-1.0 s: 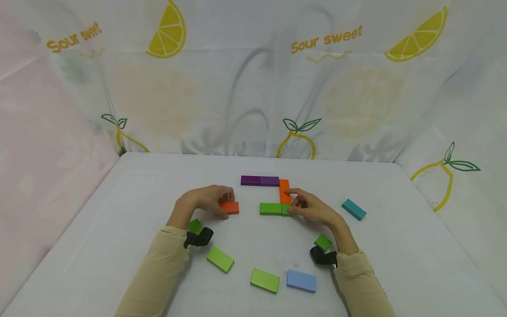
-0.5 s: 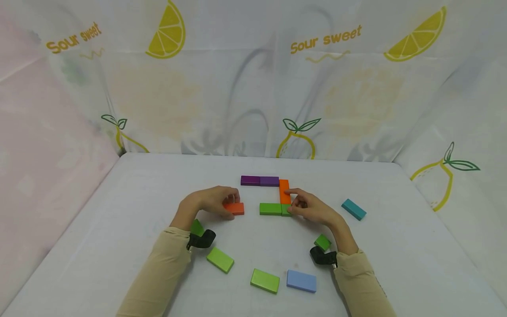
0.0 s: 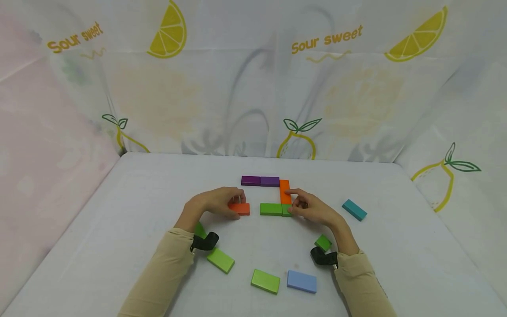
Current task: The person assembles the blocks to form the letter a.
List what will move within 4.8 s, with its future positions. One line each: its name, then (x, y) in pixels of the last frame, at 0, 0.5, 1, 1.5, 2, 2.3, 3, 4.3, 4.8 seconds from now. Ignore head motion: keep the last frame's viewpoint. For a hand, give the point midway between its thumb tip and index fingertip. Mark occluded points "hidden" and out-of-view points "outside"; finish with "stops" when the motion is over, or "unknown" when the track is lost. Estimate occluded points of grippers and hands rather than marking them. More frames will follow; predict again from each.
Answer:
left hand: (236, 213) (238, 212) (239, 212) (243, 211) (246, 211) (247, 211) (249, 212) (241, 182) (241, 183)

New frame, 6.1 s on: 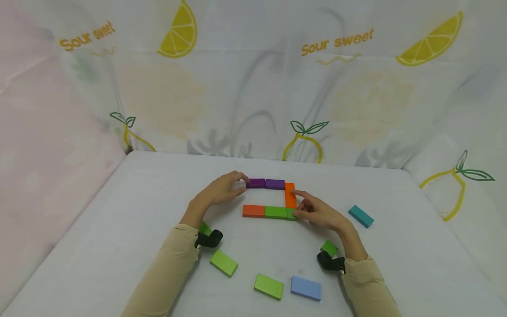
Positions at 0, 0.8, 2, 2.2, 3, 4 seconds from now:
green rectangular block: (205, 229) (205, 229) (206, 230) (207, 230) (215, 226) (231, 221)
left hand: (242, 187) (232, 212) (206, 232) (207, 231) (216, 224) (230, 213)

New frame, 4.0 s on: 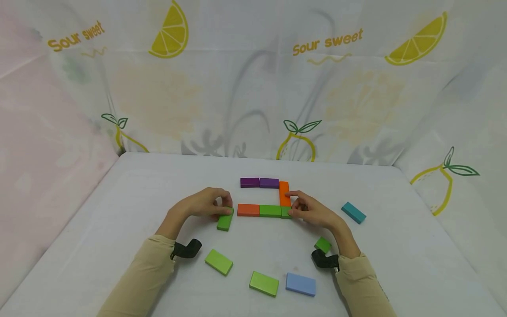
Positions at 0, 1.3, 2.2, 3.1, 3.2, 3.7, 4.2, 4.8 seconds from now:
left hand: (225, 213) (229, 212) (229, 212) (228, 217) (228, 216) (237, 211) (237, 212) (228, 219)

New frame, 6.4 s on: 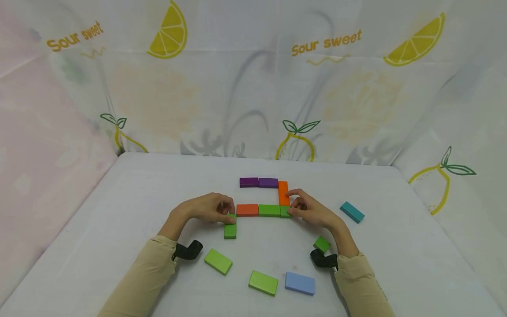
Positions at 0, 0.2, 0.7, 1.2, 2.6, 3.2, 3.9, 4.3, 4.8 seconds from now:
teal rectangular block: (352, 212) (352, 212) (352, 212) hidden (348, 210) (342, 209) (332, 209) (325, 212) (320, 214)
right hand: (283, 205) (284, 204) (294, 203) (323, 201) (340, 208) (334, 204) (326, 204) (319, 206) (313, 210)

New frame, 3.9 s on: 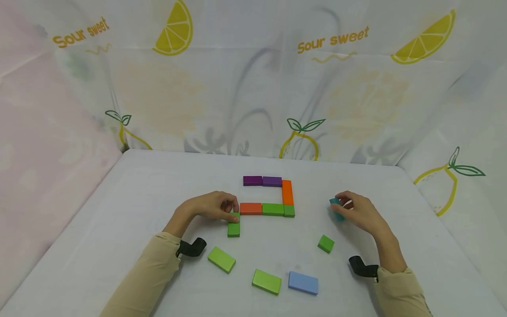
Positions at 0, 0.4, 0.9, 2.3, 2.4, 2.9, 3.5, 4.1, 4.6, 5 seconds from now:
teal rectangular block: (337, 209) (329, 212) (324, 213) (305, 226) (303, 227) (298, 230) (296, 231) (293, 229) stops
right hand: (330, 203) (324, 206) (317, 209) (299, 218) (298, 219) (292, 221) (291, 223) (288, 221) stops

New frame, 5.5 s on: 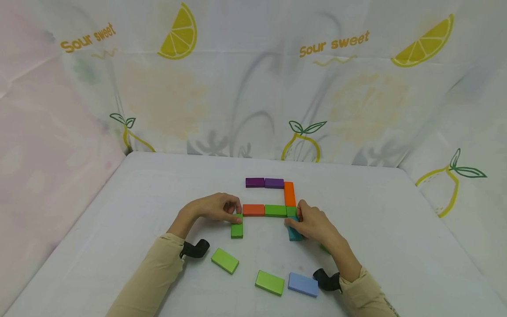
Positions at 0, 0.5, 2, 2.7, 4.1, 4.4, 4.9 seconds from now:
lime green rectangular block: (225, 261) (225, 261) (228, 261) (234, 259) (249, 253) stops
lime green rectangular block: (270, 282) (270, 282) (268, 279) (269, 280) (271, 271) (271, 269) (272, 266)
left hand: (235, 220) (234, 219) (222, 261) (230, 261) (247, 256) (246, 253) (243, 252)
right hand: (289, 221) (292, 220) (260, 281) (262, 284) (264, 275) (264, 272) (265, 268)

